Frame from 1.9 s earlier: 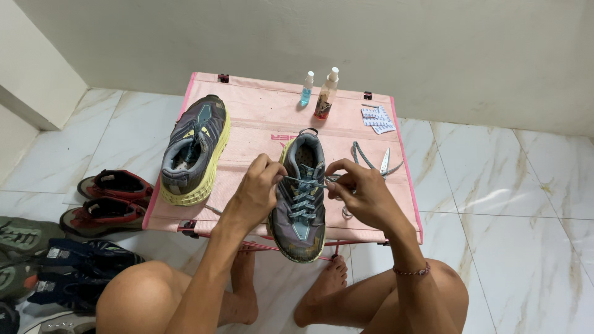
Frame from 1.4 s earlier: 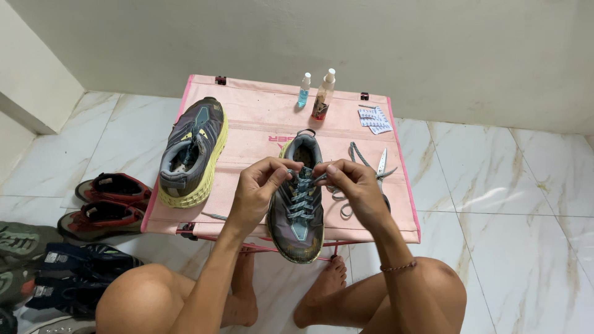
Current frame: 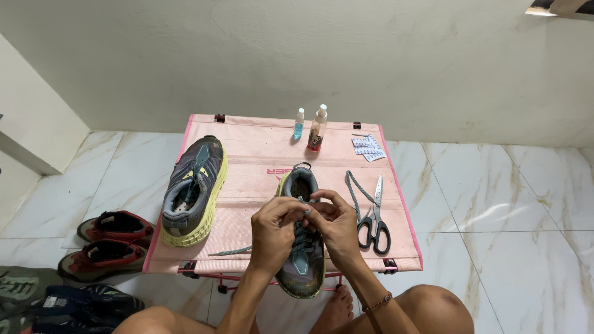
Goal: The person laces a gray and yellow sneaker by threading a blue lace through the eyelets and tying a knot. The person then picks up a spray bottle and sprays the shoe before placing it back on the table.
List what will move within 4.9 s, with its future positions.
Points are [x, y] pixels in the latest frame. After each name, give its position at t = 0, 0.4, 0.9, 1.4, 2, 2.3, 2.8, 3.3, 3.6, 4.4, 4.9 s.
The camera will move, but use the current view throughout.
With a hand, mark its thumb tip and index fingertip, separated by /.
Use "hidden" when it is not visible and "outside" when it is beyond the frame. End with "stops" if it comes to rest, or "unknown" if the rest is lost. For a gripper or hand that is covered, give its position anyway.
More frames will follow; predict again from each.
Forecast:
blue-gray shoelace: [305, 210] [300, 208] [304, 212] [304, 212] [303, 218] [301, 215] [305, 217] [302, 214] [313, 221] [309, 208] [302, 205]
left hand: [302, 208]/[310, 206] [300, 209]/[288, 200] [302, 219]/[301, 226] [305, 223]/[300, 210] [295, 212]/[309, 203] [293, 221]/[293, 199] [294, 217]/[282, 212] [278, 210]/[260, 208] [287, 212]/[274, 202] [300, 210]/[305, 208] [300, 210]/[298, 205]
right hand: [305, 207]/[308, 195] [304, 208]/[302, 203] [307, 205]/[305, 203] [308, 207]/[306, 203] [305, 222]/[306, 213] [307, 222]/[305, 213] [316, 222]/[314, 212] [322, 215]/[321, 210] [321, 241]/[322, 223] [327, 195]/[316, 207] [306, 211]/[304, 204]

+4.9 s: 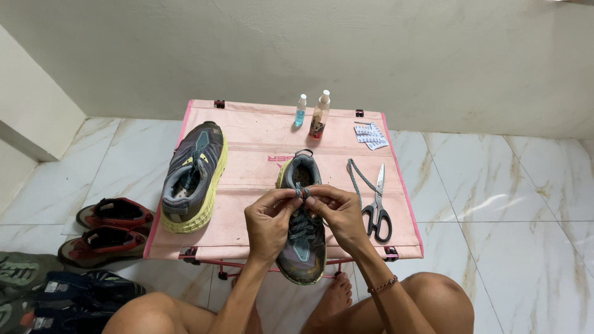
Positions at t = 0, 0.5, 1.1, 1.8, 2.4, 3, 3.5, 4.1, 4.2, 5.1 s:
blue-gray shoelace: [303, 193] [306, 193] [306, 193] [309, 195] [308, 194] [307, 196] [303, 203] [309, 202] [309, 202] [313, 209]
left hand: [302, 197]/[299, 193] [303, 198]/[303, 192] [306, 201]/[303, 186] [306, 205]/[313, 205] [304, 205]/[308, 191] [301, 204]/[309, 192] [298, 207]/[303, 197] [287, 193]/[294, 197] [289, 195]/[295, 198] [282, 193]/[288, 197]
right hand: [307, 199]/[305, 192] [310, 195]/[311, 188] [312, 194]/[308, 192] [311, 193]/[309, 192] [308, 195]/[306, 193] [308, 202]/[309, 197] [311, 201]/[311, 200] [314, 203]/[318, 208] [316, 204]/[321, 211] [322, 213]/[325, 220]

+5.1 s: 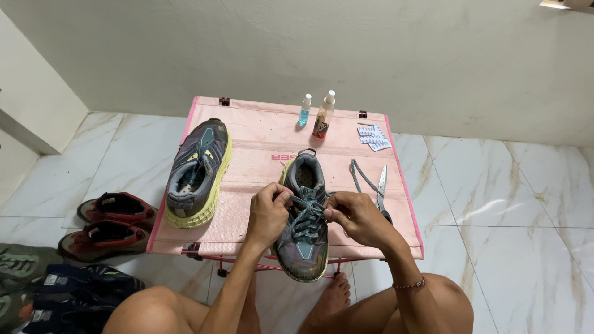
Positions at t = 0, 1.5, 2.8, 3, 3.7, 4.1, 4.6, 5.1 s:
gray and yellow laced sneaker: [303, 221] [290, 205] [285, 180] [283, 179] [283, 183] [280, 180] [299, 178] [299, 177]
blue-gray shoelace: [317, 208] [350, 200] stops
spray bottle with red liquid: [324, 116] [324, 116] [326, 115] [319, 123] [333, 171] [339, 187] [346, 192] [366, 177]
left hand: [286, 191]/[292, 195] [298, 169]/[294, 177] [312, 200]/[258, 173] [310, 199]/[256, 172] [304, 208]/[256, 176] [310, 205]/[261, 176] [301, 232]/[280, 170] [295, 226]/[270, 171]
right hand: [325, 212]/[329, 219] [282, 248]/[312, 186] [312, 114]/[330, 106] [312, 120]/[322, 114] [325, 174]/[327, 154] [349, 154]/[322, 177] [341, 156]/[332, 171] [351, 144]/[350, 179]

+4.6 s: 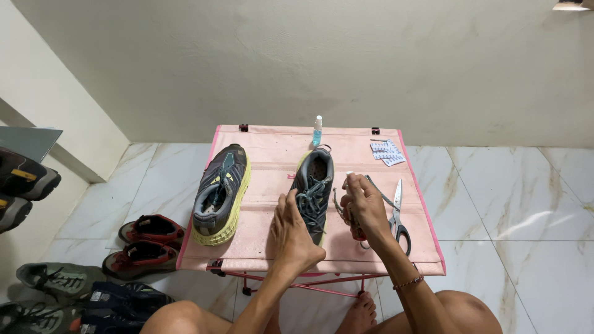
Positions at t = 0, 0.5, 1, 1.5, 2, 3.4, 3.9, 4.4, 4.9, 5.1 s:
gray and yellow laced sneaker: [312, 197] [312, 196] [310, 198] [309, 197] [320, 196] [307, 193] [300, 192] [302, 195] [306, 202] [303, 197]
spray bottle with red liquid: [356, 210] [376, 194] [366, 189] [355, 218] [360, 204] [388, 202] [373, 212] [355, 213] [339, 213] [341, 194]
left hand: [316, 249]/[294, 191] [310, 243]/[284, 192] [312, 245]/[276, 195] [313, 240]/[267, 195] [311, 241]/[291, 205] [264, 222]/[270, 187] [288, 231]/[264, 196] [290, 231]/[267, 201] [287, 215]/[283, 222] [278, 210]/[280, 213]
right hand: [350, 175]/[343, 189] [360, 163]/[361, 197] [350, 157]/[352, 192] [336, 195]/[348, 225] [353, 175]/[353, 210] [374, 168]/[371, 205] [358, 173]/[357, 212] [333, 192]/[339, 204] [321, 213]/[330, 200] [331, 193]/[336, 185]

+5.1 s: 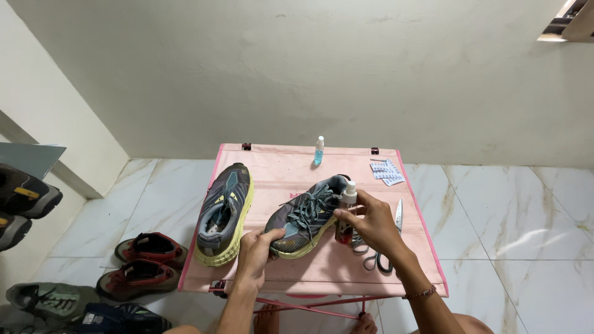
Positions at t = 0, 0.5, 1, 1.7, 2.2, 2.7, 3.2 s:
gray and yellow laced sneaker: [307, 217] [275, 189] [282, 196] [301, 223] stops
spray bottle with red liquid: [345, 214] [315, 166] stops
white and blue packet: [392, 178] [392, 178] [392, 178] [391, 178] [378, 183] [374, 188] [373, 188]
left hand: [283, 230]/[285, 233] [271, 220]/[264, 213] [278, 222]/[266, 212] [307, 257]/[289, 254] [313, 255]/[296, 253] stops
right hand: [335, 213]/[340, 205] [304, 165]/[315, 148] [303, 173]/[318, 153] [380, 178]/[396, 183] [365, 183]/[382, 192] [362, 189]/[379, 192] [362, 190]/[380, 194]

